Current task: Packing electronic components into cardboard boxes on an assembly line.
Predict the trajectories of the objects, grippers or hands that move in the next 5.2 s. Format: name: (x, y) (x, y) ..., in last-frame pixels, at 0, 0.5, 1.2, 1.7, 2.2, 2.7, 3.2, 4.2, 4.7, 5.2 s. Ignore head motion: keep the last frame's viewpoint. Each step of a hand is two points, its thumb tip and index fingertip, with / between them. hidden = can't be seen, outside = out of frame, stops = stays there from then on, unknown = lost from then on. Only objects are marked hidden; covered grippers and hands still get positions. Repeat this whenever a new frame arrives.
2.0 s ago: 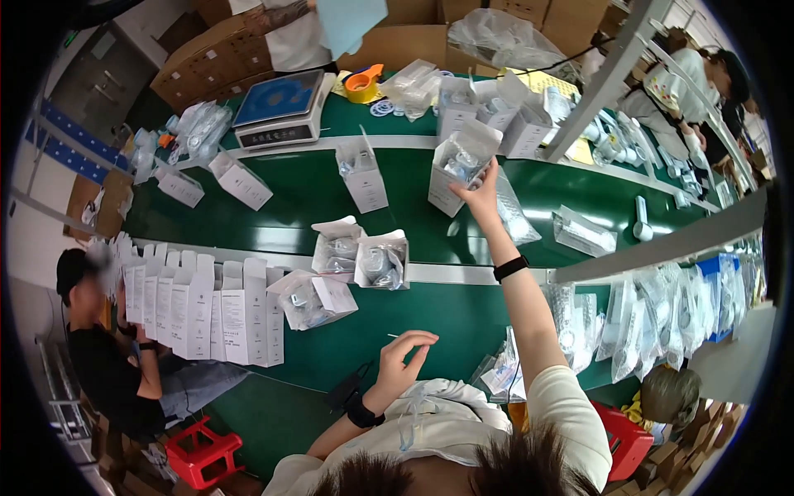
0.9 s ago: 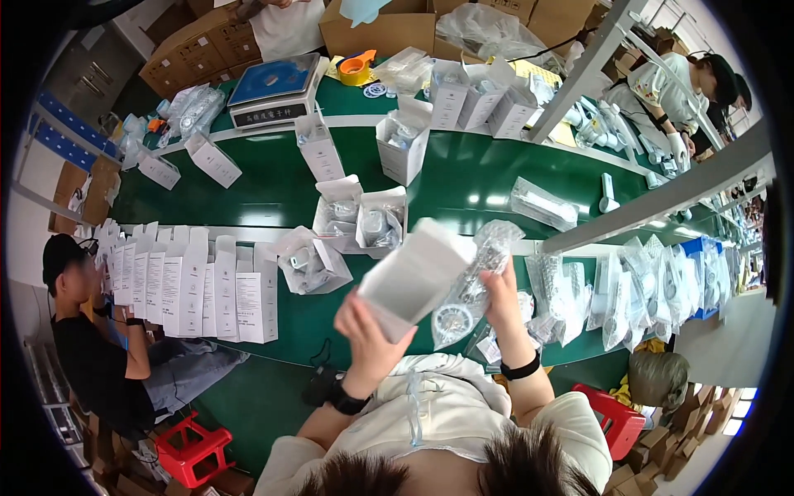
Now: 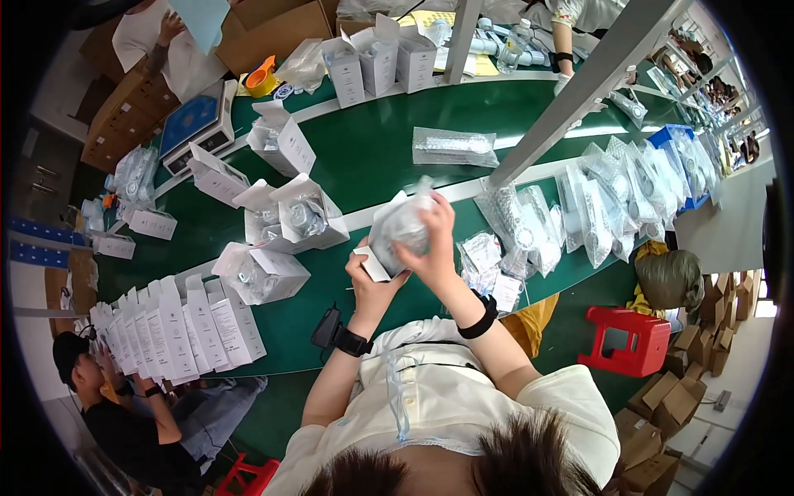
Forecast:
white cardboard box: (387, 246) (366, 256) (372, 251) (318, 259) stops
white cardboard box: hidden hidden hidden (154, 338) (170, 341) (409, 262) (433, 251) (401, 248) (398, 245) (408, 227)
bubble-wrapped handheld fan: (404, 227) (365, 259) hidden hidden hidden hidden hidden hidden hidden hidden
bubble-wrapped handheld fan: (454, 148) (454, 148) (454, 148) (387, 160) (406, 157) (463, 235) (490, 220) (400, 258) hidden hidden
small clear accessory bag: (481, 252) (474, 256) (375, 253) hidden hidden hidden hidden hidden hidden hidden
small clear accessory bag: hidden hidden hidden hidden hidden hidden hidden (479, 251) (396, 251) hidden
left hand: (410, 270)/(368, 250) (371, 277)/(336, 259) (364, 263)/(350, 248) (299, 285)/(282, 270) (190, 348)/(155, 341) (415, 301)/(382, 247) (437, 273)/(420, 240) (399, 266)/(390, 258) (386, 250)/(381, 250) (385, 271)/(372, 253)
right hand: (417, 234)/(446, 201) (484, 261)/(481, 239) (393, 282)/(382, 266) (404, 176)/(389, 142) (411, 160)/(415, 134) (464, 236)/(459, 207) (514, 211)/(534, 199) (486, 250)/(484, 240) (409, 274)/(405, 265) (404, 261)/(416, 198)

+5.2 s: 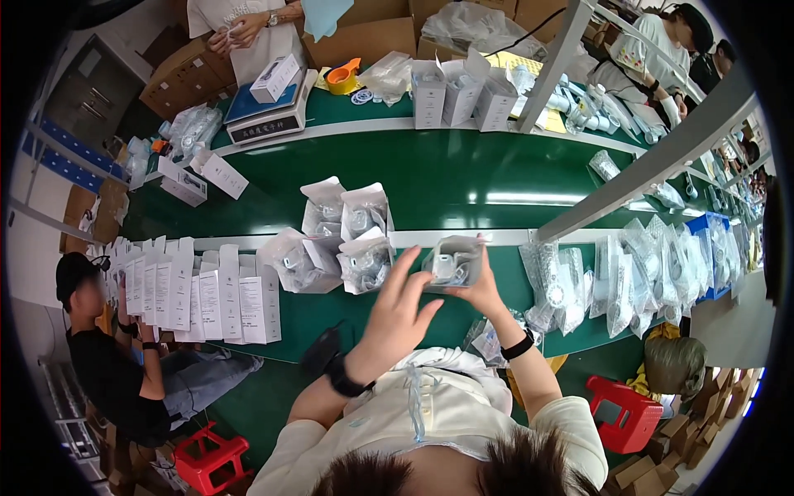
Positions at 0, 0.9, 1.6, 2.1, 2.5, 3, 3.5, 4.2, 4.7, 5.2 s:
white cardboard box: (324, 208) (328, 209) (224, 184) stops
white cardboard box: (366, 212) (375, 211) (271, 167) stops
white cardboard box: (301, 262) (301, 262) (301, 262) (316, 248) (273, 228) stops
white cardboard box: (367, 263) (367, 263) (367, 263) (355, 245) (323, 229) stops
white cardboard box: (455, 262) (320, 152) stops
white cardboard box: hidden hidden hidden (211, 298) (211, 298) (219, 294) (302, 316) (416, 269) (432, 246) (428, 252)
bubble-wrapped handheld fan: (610, 174) (610, 174) (610, 174) (610, 174) (610, 174) (610, 174) (610, 174) (541, 178) (527, 191) (444, 258)
left hand: (434, 299)/(428, 280) (320, 195)/(321, 184) (258, 212)/(235, 182) (332, 274)/(320, 262) (262, 308)/(250, 295) (245, 307)/(214, 287) (326, 365)/(266, 338) (422, 304)/(398, 262) (442, 278)/(415, 248) (444, 287)/(409, 269)
right hand: (445, 293)/(473, 237) (378, 208)/(374, 205) (378, 205)/(382, 166) (362, 282)/(374, 235) (355, 255)/(370, 215) (303, 312)/(294, 305) (319, 357)/(322, 290) (526, 174)/(534, 154) (540, 169)/(561, 155) (442, 277)/(443, 256)

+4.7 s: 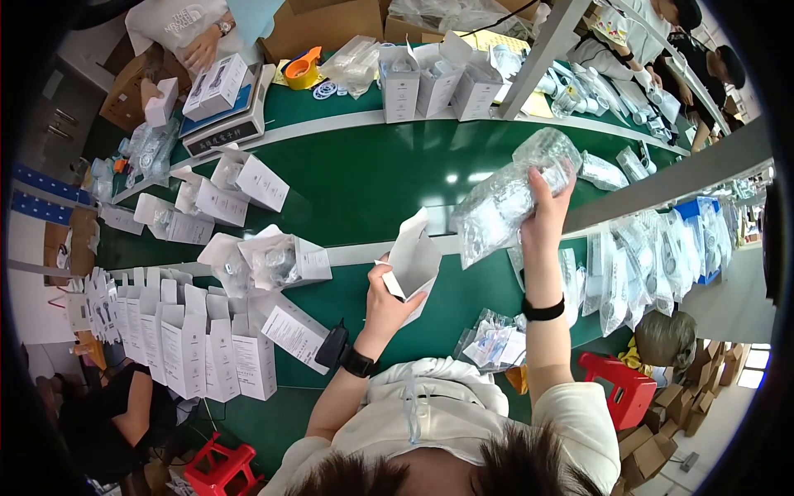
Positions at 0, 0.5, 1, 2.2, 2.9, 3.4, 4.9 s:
white cardboard box: (411, 263) (410, 280) (410, 302) hidden (395, 309) (398, 289) (253, 192)
white cardboard box: (295, 331) (295, 331) (295, 331) (295, 331) (295, 331) (298, 324) (404, 271)
bubble-wrapped handheld fan: (515, 196) (431, 316) (412, 332) hidden hidden hidden hidden
bubble-wrapped handheld fan: (603, 171) (603, 171) (603, 171) (603, 171) (603, 171) (603, 171) (470, 248)
small clear accessory bag: hidden hidden (480, 320) (432, 277) (404, 298) hidden hidden
left hand: (424, 295)/(392, 267) (427, 304)/(387, 293) (406, 307)/(393, 289) unknown
right hand: (531, 174)/(554, 153) (424, 303)/(423, 283) (484, 317)/(489, 302) (455, 292)/(439, 285) (420, 311)/(409, 305) (410, 303)/(426, 241) (508, 229)/(520, 204)

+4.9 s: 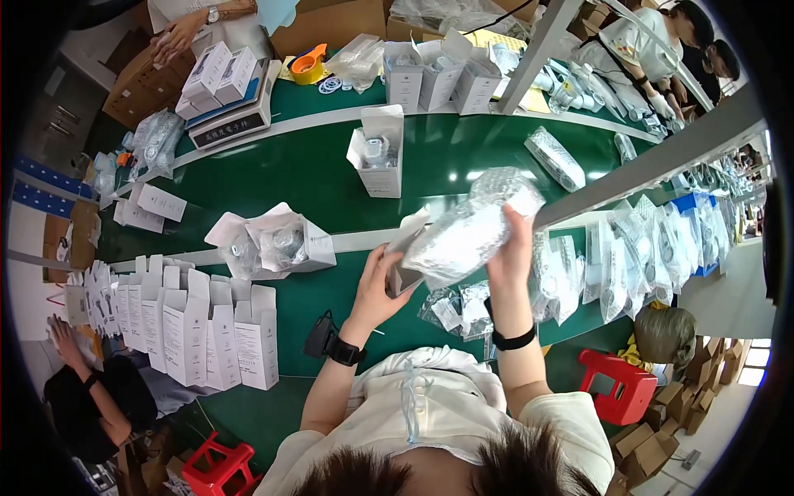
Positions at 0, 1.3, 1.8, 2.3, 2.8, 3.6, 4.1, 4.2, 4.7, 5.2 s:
white cardboard box: (407, 254) (398, 260) (393, 257) (398, 259) (418, 205) (362, 150) stops
white cardboard box: (257, 341) (257, 341) (257, 341) (257, 341) (308, 329) (386, 308) (425, 259) (423, 263) (418, 254) (394, 267)
bubble-wrapped handheld fan: (471, 228) (402, 289) hidden hidden hidden hidden hidden hidden hidden hidden
bubble-wrapped handheld fan: (555, 159) (555, 159) (555, 159) (555, 159) (555, 159) (457, 161) (512, 220) (479, 228) (430, 316) (399, 338)
small clear accessory bag: (476, 309) (468, 286) (404, 278) (408, 274) hidden hidden hidden hidden hidden hidden
left hand: (411, 296)/(400, 255) (394, 274)/(387, 269) (386, 269)/(380, 268) (300, 300)/(279, 290) (317, 357)/(290, 336) (382, 319)/(382, 278) (428, 286)/(411, 252) (429, 289)/(410, 256) (432, 279)/(395, 269) (394, 281)/(387, 273)
right hand: (507, 209)/(518, 187) (478, 293)/(485, 278) (412, 292)/(409, 278) (425, 295)/(416, 255) (406, 246)/(423, 191) (455, 177)/(461, 142) (545, 213)/(553, 195) (518, 218)/(528, 202) (430, 284)/(428, 261) (454, 317)/(446, 303)

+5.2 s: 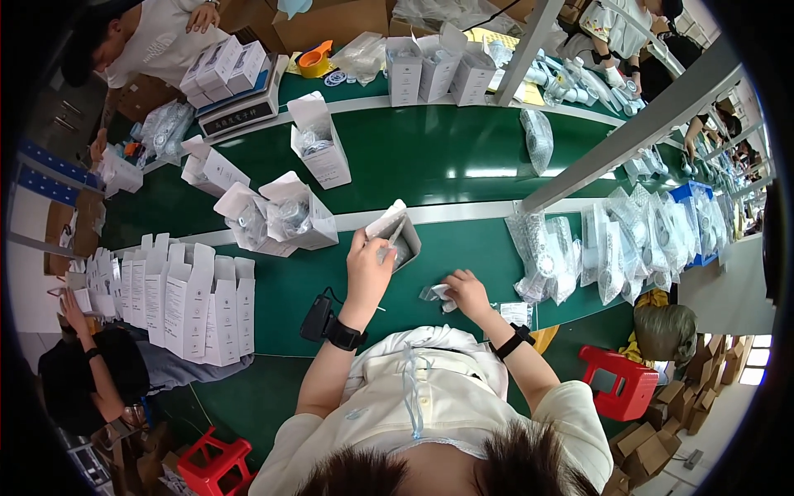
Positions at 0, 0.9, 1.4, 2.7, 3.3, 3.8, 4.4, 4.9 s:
white cardboard box: (393, 238) (393, 236) (420, 194) (385, 127) stops
white cardboard box: (187, 305) (187, 305) (223, 305) (424, 226) (421, 243) (417, 244) (417, 240) (397, 260)
bubble-wrapped handheld fan: (536, 139) (536, 139) (536, 139) (501, 184) (454, 213) (457, 220) (432, 226) (398, 263)
small clear accessory bag: (440, 295) (398, 243) hidden hidden hidden hidden hidden hidden
left hand: (393, 253)/(387, 245) (306, 258)/(293, 247) (241, 340)/(189, 310) (425, 256)/(412, 214) (435, 266)/(402, 239) (433, 267)/(397, 246) (437, 268)/(404, 251) (408, 284)/(373, 255)
right hand: (452, 297)/(444, 283) (412, 269)/(404, 236) (416, 236)/(426, 180) (526, 172)/(548, 156) (458, 197)/(503, 183) (478, 209)/(488, 197) (431, 237)/(436, 214) (535, 285)/(544, 271)

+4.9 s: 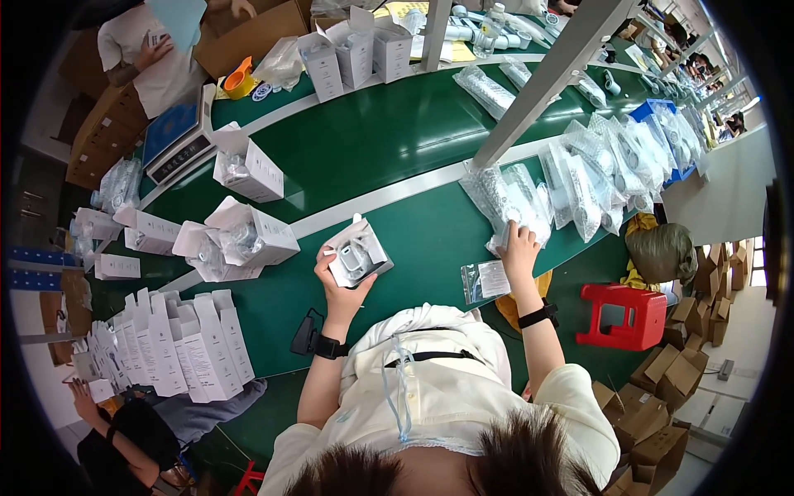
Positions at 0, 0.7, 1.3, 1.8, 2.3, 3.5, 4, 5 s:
white cardboard box: (355, 253) (360, 256) (370, 258) (369, 248) (366, 249) (326, 133) (325, 154) (325, 154)
white cardboard box: hidden (193, 366) (193, 366) (193, 366) (193, 366) (319, 245) (316, 224) (317, 244)
bubble-wrapped handheld fan: (484, 92) (484, 92) (484, 92) (484, 92) (484, 92) (484, 92) (376, 144) (319, 204)
small clear accessory bag: (506, 239) (381, 269) (402, 261) (416, 234) (361, 256) hidden hidden hidden
left hand: (373, 274)/(330, 255) (348, 257)/(342, 253) (357, 256)/(355, 253) (356, 249)/(351, 245) (352, 247)/(348, 243) (372, 283)/(335, 259) (358, 270)/(333, 241) (367, 252)/(323, 251)
right hand: (509, 241)/(515, 225) (375, 266)/(364, 262) (391, 264)/(385, 262) (412, 223)/(407, 222) (372, 278)/(367, 266) (331, 149)/(341, 100) (371, 141)/(371, 124) (336, 226)/(337, 193)

